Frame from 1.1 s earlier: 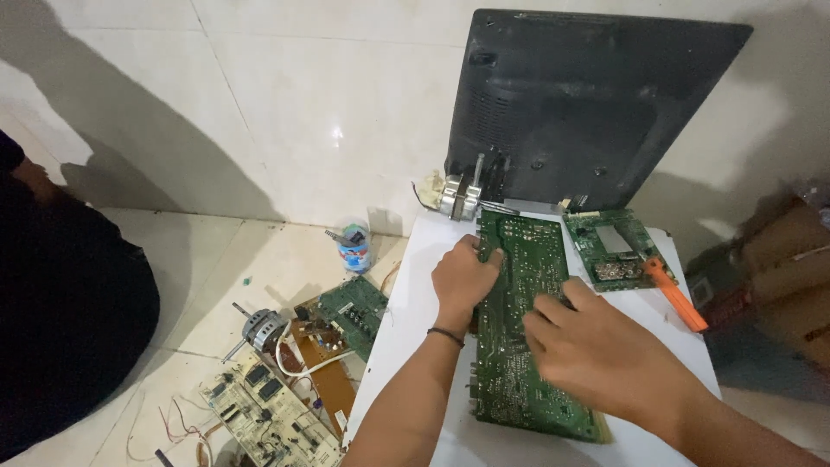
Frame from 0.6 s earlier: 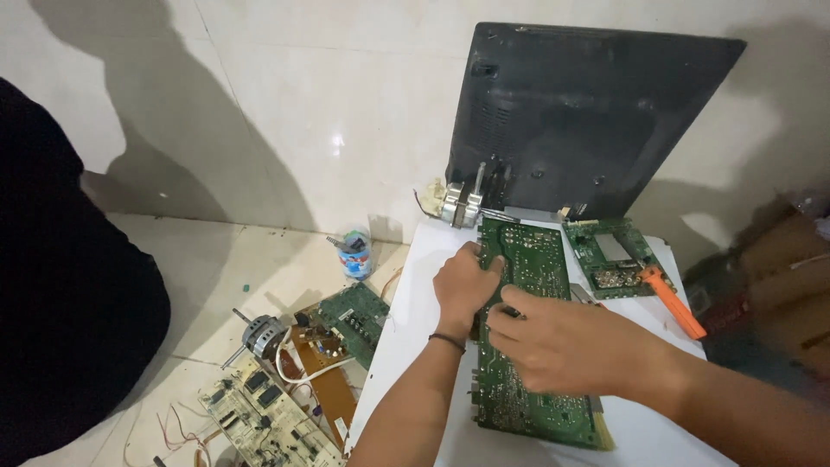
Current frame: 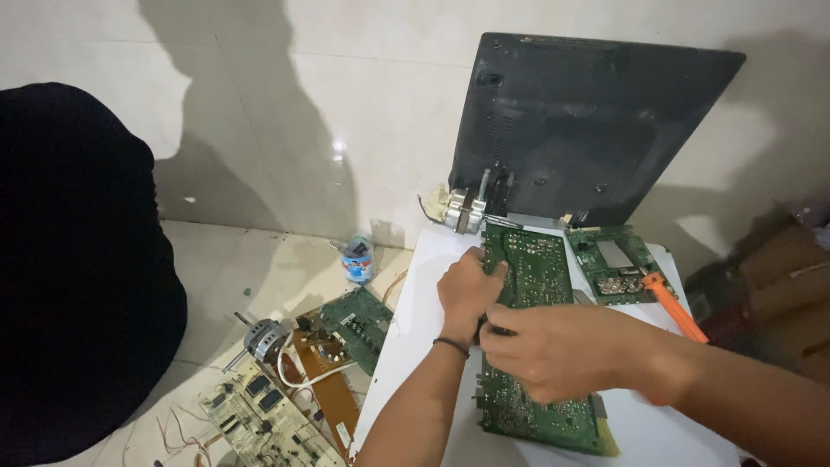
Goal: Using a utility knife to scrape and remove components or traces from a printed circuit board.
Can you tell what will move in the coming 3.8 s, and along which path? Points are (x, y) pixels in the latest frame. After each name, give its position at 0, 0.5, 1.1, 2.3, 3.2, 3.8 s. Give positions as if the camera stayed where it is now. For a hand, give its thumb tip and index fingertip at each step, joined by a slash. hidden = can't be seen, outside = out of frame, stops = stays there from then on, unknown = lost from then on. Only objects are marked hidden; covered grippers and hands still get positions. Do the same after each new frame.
red utility knife: (589, 309) (589, 309) (589, 309) (573, 302) (631, 289) (625, 295)
right hand: (539, 351)/(536, 355) (523, 354)/(524, 356) (505, 355)/(522, 355) (575, 314)/(580, 305) (592, 291)/(599, 290) (595, 297)/(610, 286)

